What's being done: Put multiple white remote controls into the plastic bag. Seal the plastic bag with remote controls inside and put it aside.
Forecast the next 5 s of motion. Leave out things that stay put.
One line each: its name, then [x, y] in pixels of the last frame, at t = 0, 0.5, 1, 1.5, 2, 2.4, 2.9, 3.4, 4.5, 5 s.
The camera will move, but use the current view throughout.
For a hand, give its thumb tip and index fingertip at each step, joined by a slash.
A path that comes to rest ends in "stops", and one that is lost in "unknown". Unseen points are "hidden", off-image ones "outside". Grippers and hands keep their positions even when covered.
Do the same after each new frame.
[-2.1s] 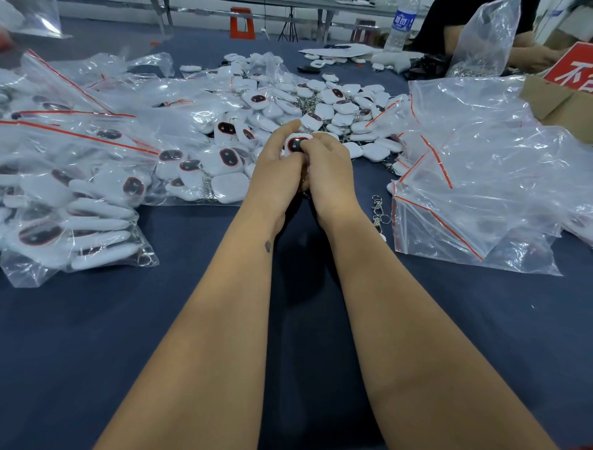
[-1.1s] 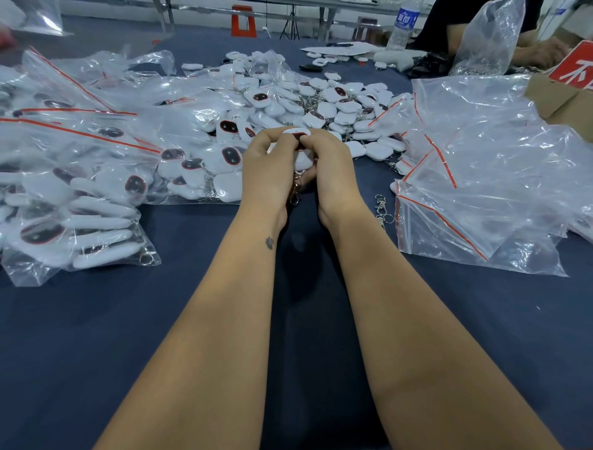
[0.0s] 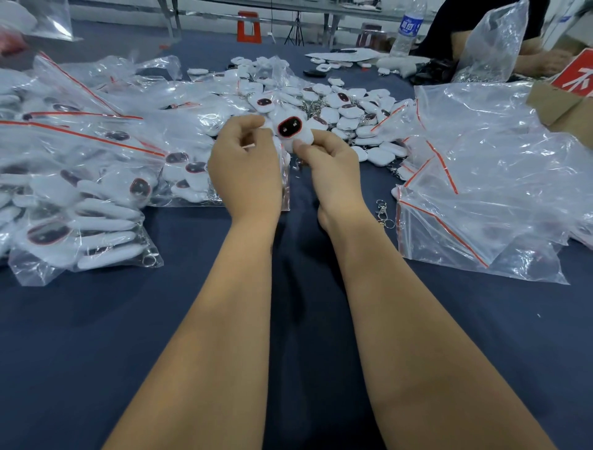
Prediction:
clear zip bag full of remotes: [196, 167] [196, 168] [203, 171] [291, 156] [302, 183] [300, 199] [294, 193] [293, 194] [295, 198] [296, 199]
white keychain remote: [293, 130] [321, 138] hidden hidden hidden hidden hidden hidden hidden hidden
left hand: [259, 135]/[266, 119] [270, 160]/[266, 134] [276, 131]/[275, 117] [240, 139]/[252, 124] [271, 126]/[289, 145] [288, 138]/[308, 157] [261, 132]/[278, 145] [255, 141]/[261, 141] [267, 142]/[274, 149] [292, 150]/[277, 138]
right hand: [294, 146]/[295, 137] [304, 153]/[315, 143] [290, 134]/[259, 165] [326, 140]/[337, 132] [335, 132]/[349, 124] [323, 136]/[324, 135] [326, 140]/[319, 145] [326, 142]/[324, 144] [300, 153]/[299, 154] [293, 156]/[298, 134]

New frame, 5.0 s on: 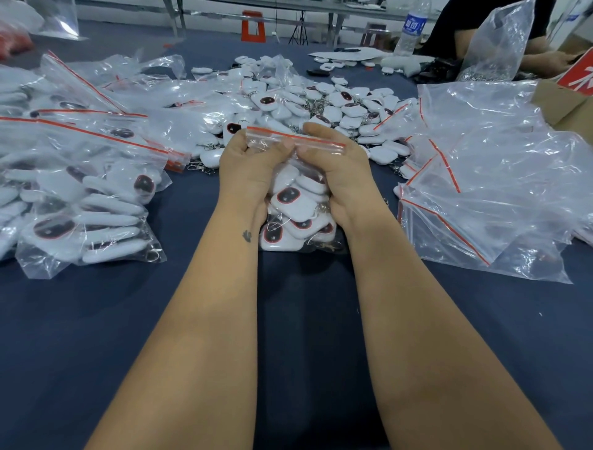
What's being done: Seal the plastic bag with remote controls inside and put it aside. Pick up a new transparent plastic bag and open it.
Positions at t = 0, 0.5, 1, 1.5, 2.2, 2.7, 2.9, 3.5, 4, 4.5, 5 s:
clear zip bag full of remotes: [298, 197] [300, 196] [299, 192] [298, 194] [296, 191] [299, 196] [301, 197] [114, 130] [12, 134] stops
left hand: [294, 148]/[279, 135] [299, 149]/[297, 153] [276, 135]/[287, 146] [262, 133]/[274, 144] [244, 123]/[273, 136] [285, 144]/[296, 151] [269, 136]/[286, 155] [88, 47]/[98, 59] [189, 103]/[198, 75] [264, 145]/[272, 130] [263, 141]/[272, 133]
right hand: [295, 154]/[301, 132] [298, 152]/[315, 132] [311, 147]/[314, 146] [308, 146]/[313, 142] [325, 141]/[322, 142] [299, 148]/[298, 147] [295, 148]/[292, 145] [118, 102]/[136, 123] [185, 140]/[193, 123] [291, 151]/[284, 135] [275, 147]/[268, 144]

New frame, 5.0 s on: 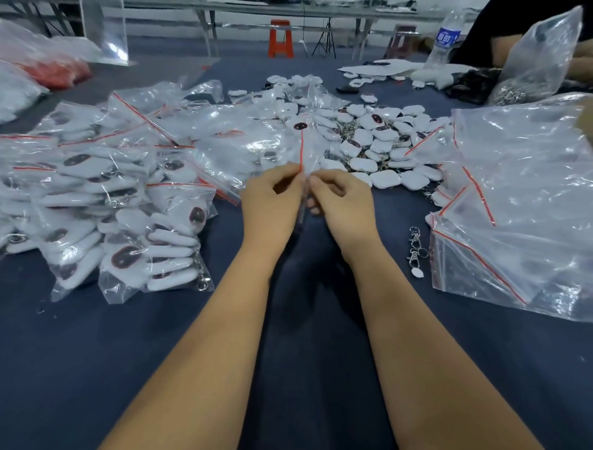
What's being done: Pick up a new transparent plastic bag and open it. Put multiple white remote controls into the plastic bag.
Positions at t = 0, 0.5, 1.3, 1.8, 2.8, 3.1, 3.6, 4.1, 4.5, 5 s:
clear zip bag with red strip: [264, 158] [282, 158] [307, 152] [289, 149] [250, 160] [248, 161] [250, 163] [255, 164] [267, 160] [264, 164]
white keychain remote: [254, 194] [254, 194] [254, 194] [254, 194] [316, 203] [331, 183] [312, 200] [311, 189] [302, 188] [305, 188]
left hand: [301, 175]/[309, 168] [311, 186]/[311, 177] [320, 192]/[323, 190] [254, 162]/[272, 143] [270, 199]/[281, 182] [277, 203]/[278, 172] [281, 206]/[290, 174] [286, 192]/[303, 175] [291, 186]/[300, 178] [294, 183]/[302, 186]
right hand: [311, 180]/[305, 178] [310, 180]/[304, 184] [317, 182]/[321, 185] [309, 170]/[303, 176] [310, 204]/[329, 193] [321, 191]/[327, 177] [311, 194]/[302, 193] [303, 189]/[313, 187] [298, 196]/[302, 188] [303, 195]/[303, 186]

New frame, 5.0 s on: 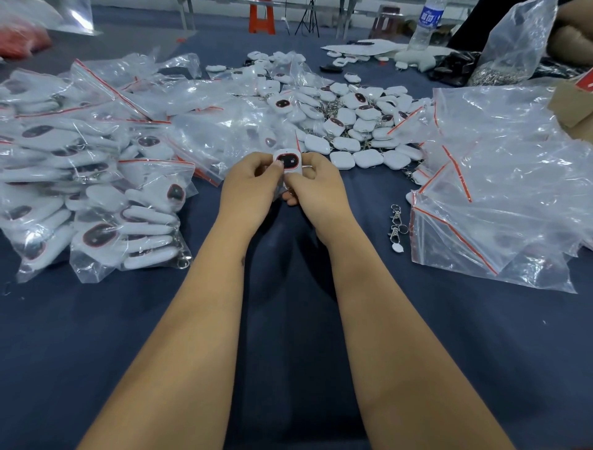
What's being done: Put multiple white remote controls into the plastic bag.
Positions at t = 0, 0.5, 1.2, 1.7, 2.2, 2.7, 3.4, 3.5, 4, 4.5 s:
white keychain remote: [288, 164] [286, 167] [287, 171] [288, 173] [287, 171] [285, 172] [287, 170] [285, 171] [296, 159] [301, 152]
left hand: [277, 159]/[285, 163] [277, 162]/[286, 165] [279, 163]/[283, 175] [281, 168]/[286, 179] [279, 163]/[285, 172] [275, 166]/[282, 171] [285, 180]/[289, 171] [285, 180]/[287, 174] [271, 168]/[283, 156] [280, 172]/[281, 157]
right hand: [287, 173]/[286, 164] [283, 180]/[284, 166] [290, 170]/[284, 165] [292, 168]/[287, 172] [291, 167]/[283, 167] [289, 170]/[282, 162] [293, 169]/[286, 163] [292, 171]/[284, 165] [301, 163]/[300, 156] [302, 157]/[313, 153]

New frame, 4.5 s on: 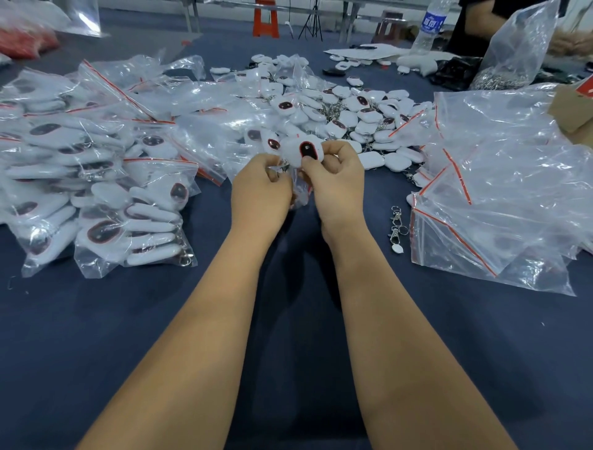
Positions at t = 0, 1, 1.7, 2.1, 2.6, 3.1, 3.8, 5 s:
clear zip bag with red strip: [248, 141] [233, 150] [230, 150] [229, 152] [233, 153] stops
white keychain remote: [302, 152] hidden [208, 184] [211, 184] [219, 184] stops
white keychain remote: hidden [314, 165] [310, 180] [302, 162] [294, 168] [292, 168] [296, 171] [315, 151]
left hand: [281, 173]/[282, 158] [261, 156]/[253, 126] [262, 190]/[265, 158] [268, 185]/[281, 166] [283, 170]/[297, 158] [284, 166]/[298, 166] [287, 168]/[293, 173] [285, 186]/[283, 151]
right hand: [303, 157]/[314, 154] [305, 185]/[297, 169] [308, 178]/[320, 179] [296, 162]/[302, 161] [287, 182]/[286, 164] [289, 183]/[286, 157] [296, 175]/[286, 162] [320, 153]/[327, 146]

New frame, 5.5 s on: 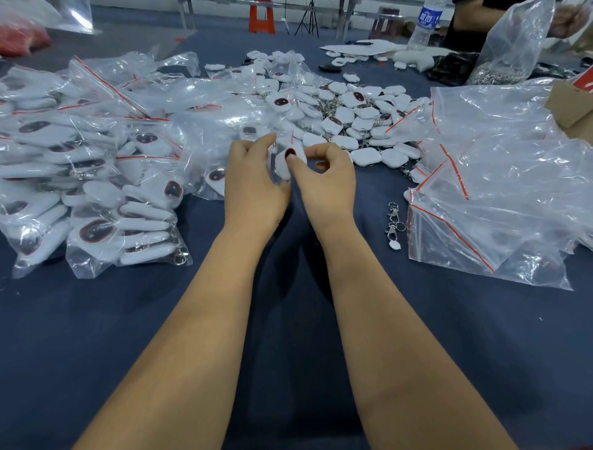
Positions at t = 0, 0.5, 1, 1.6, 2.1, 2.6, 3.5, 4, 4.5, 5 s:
white keychain remote: [289, 161] [268, 155] hidden hidden hidden hidden hidden hidden hidden hidden
white keychain remote: [339, 157] [339, 157] [330, 159] [304, 158] [293, 160] [291, 163] [294, 160] [289, 164] [314, 136] [277, 164]
left hand: [284, 175]/[270, 129] [271, 166]/[250, 114] [278, 176]/[269, 133] [254, 172]/[257, 135] [267, 169]/[273, 145] [269, 165]/[294, 152] [281, 162]/[286, 177] [284, 155]/[288, 169] [292, 175]/[286, 137] [280, 159]/[264, 113]
right hand: [289, 153]/[300, 152] [330, 158]/[325, 142] [312, 179]/[318, 169] [317, 148]/[318, 170] [295, 175]/[284, 159] [293, 171]/[281, 160] [291, 159]/[283, 153] [289, 167]/[275, 150] [313, 141]/[323, 134] [295, 142]/[283, 143]

